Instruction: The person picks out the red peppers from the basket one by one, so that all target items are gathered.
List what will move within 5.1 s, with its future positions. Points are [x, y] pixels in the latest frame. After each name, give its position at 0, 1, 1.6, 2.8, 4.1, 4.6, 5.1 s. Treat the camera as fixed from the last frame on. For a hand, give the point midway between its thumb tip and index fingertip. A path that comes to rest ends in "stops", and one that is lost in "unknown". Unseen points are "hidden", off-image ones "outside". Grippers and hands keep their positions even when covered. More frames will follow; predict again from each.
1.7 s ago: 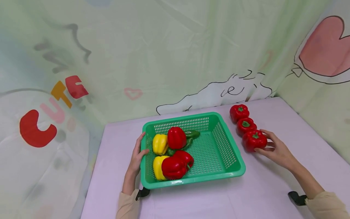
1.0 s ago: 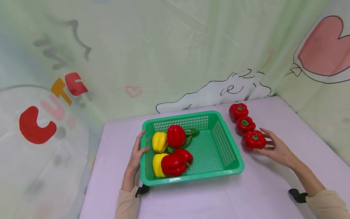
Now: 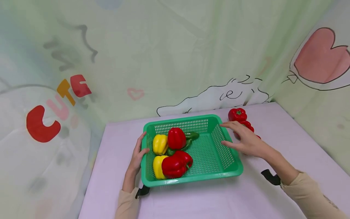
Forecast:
red bell pepper: [173, 167] [174, 167] [180, 165] [199, 153] [211, 142] [216, 136] [229, 119]
right hand: [230, 135] [178, 167] [184, 163] [207, 151] [219, 142] [225, 137] [236, 117]

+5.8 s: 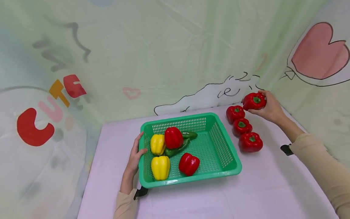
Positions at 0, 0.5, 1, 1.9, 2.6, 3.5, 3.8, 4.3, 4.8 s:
red bell pepper: [254, 102] [255, 111] [252, 114] stops
right hand: [262, 101] [263, 112] [260, 115] [258, 114] [260, 108] [216, 129] [203, 144] [195, 154] [194, 156]

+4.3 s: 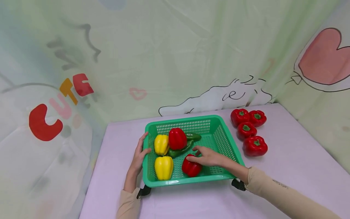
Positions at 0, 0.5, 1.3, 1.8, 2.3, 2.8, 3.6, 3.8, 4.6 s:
red bell pepper: [192, 165] [192, 166] [193, 166] [191, 163] [200, 151] [212, 137] [253, 116] [265, 118] [272, 127]
right hand: [199, 155] [198, 158] [198, 158] [196, 157] [206, 149] [219, 135] [262, 113] [272, 114] [280, 124]

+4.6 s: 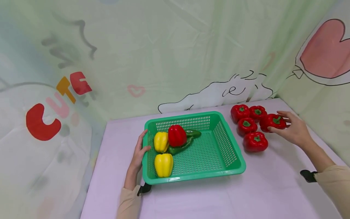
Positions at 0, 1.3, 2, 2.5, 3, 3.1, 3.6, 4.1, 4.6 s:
red bell pepper: [272, 123] [269, 127] [267, 127] [266, 126] [266, 126] [266, 127] [268, 130] stops
right hand: [281, 120] [275, 124] [273, 125] [272, 124] [273, 123] [275, 122] [275, 118] [242, 115] [196, 127]

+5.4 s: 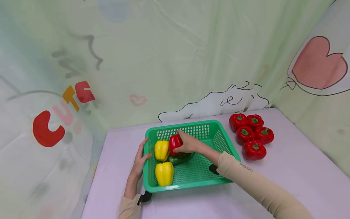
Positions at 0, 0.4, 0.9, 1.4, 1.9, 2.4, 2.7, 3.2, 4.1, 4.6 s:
red bell pepper: [177, 145] [178, 144] [184, 138] [189, 132] [195, 127] [207, 127] [216, 126] [233, 125] [253, 128] [264, 131]
right hand: [183, 141] [185, 139] [190, 134] [197, 128] [204, 124] [216, 123] [226, 122] [244, 122] [263, 125] [270, 127]

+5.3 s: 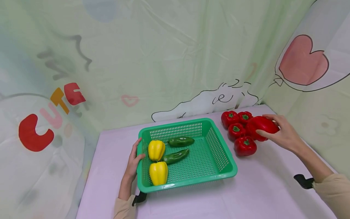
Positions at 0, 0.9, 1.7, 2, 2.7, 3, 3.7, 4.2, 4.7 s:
red bell pepper: [263, 128] [271, 131] [273, 138] [270, 141] [267, 144] stops
right hand: [268, 125] [278, 129] [280, 138] [276, 141] [272, 145] stops

